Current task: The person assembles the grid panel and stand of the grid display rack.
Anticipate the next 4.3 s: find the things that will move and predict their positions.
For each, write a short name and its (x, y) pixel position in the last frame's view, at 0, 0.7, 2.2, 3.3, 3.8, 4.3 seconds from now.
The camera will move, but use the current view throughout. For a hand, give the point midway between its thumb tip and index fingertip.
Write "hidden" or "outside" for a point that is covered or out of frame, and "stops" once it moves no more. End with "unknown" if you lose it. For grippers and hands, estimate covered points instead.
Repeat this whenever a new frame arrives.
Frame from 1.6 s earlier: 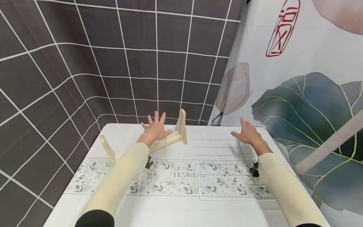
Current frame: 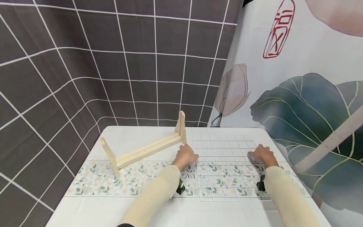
white wire grid panel: (229, 165) (228, 165) (230, 163) (228, 154) (228, 147) (226, 140)
left hand: (194, 152) (200, 161) (205, 159) (200, 151) (198, 143) (196, 136)
right hand: (259, 150) (259, 154) (261, 152) (263, 139) (264, 132) (264, 126)

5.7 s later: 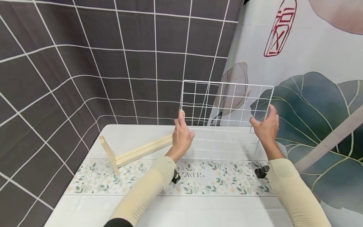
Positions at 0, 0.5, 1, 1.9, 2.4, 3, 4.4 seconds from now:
white wire grid panel: (223, 124) (222, 121) (222, 118) (222, 114) (221, 113) (220, 112) (225, 111)
left hand: (188, 121) (186, 117) (185, 114) (185, 111) (184, 111) (183, 110) (186, 112)
right hand: (265, 110) (266, 107) (268, 104) (269, 103) (248, 107) (230, 113) (233, 113)

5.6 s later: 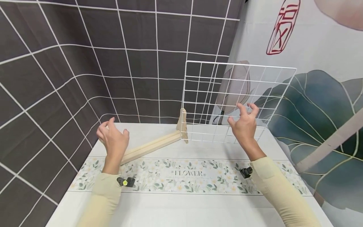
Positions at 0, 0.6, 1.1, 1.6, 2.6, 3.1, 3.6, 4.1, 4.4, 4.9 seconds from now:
wooden rack stand: (150, 147) (150, 147) (150, 147) (155, 145) (168, 142) (171, 141) (175, 140) (180, 140) (184, 141) (190, 141)
left hand: (120, 124) (106, 138) (105, 139) (112, 134) (128, 125) (133, 122) (138, 120) (145, 119) (149, 118) (156, 118)

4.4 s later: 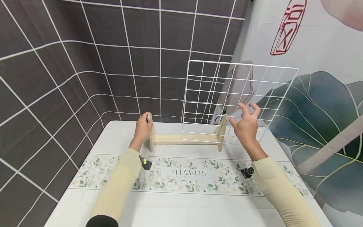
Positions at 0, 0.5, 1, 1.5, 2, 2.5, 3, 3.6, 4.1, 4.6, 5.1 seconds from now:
white wire grid panel: (231, 107) (231, 107) (230, 107) (229, 103) (225, 90) (221, 82) (218, 78) (217, 79) (215, 81) (214, 85) (214, 88)
wooden rack stand: (186, 140) (192, 140) (197, 141) stops
left hand: (151, 117) (158, 117) (165, 117) (169, 118) stops
right hand: (239, 110) (240, 110) (239, 110) (238, 107) (234, 94) (230, 85) (227, 81) (225, 82) (223, 84) (221, 87) (221, 90)

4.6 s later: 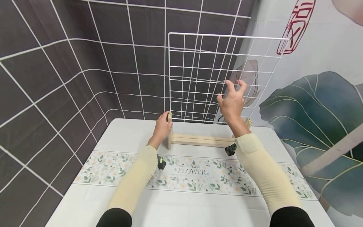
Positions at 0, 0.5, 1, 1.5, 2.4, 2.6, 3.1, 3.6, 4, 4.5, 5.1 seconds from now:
white wire grid panel: (218, 84) (218, 87) (217, 90) stops
right hand: (226, 86) (225, 89) (224, 92) (224, 93) (224, 93) (224, 93) (224, 93) (224, 93) (224, 94) (232, 91) (271, 69)

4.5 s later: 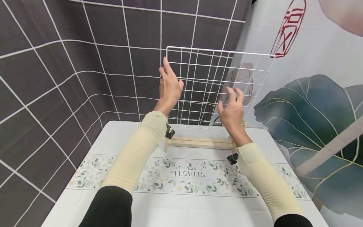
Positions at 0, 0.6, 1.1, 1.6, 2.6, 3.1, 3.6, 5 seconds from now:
white wire grid panel: (212, 94) (213, 94) (212, 94) (212, 94) (212, 99) (211, 102) (211, 105) (209, 115)
left hand: (173, 68) (174, 68) (174, 68) (174, 68) (173, 73) (173, 77) (174, 81) (174, 92)
right hand: (228, 93) (264, 72) (264, 71) (263, 71) (262, 76) (259, 80) (258, 84) (253, 96)

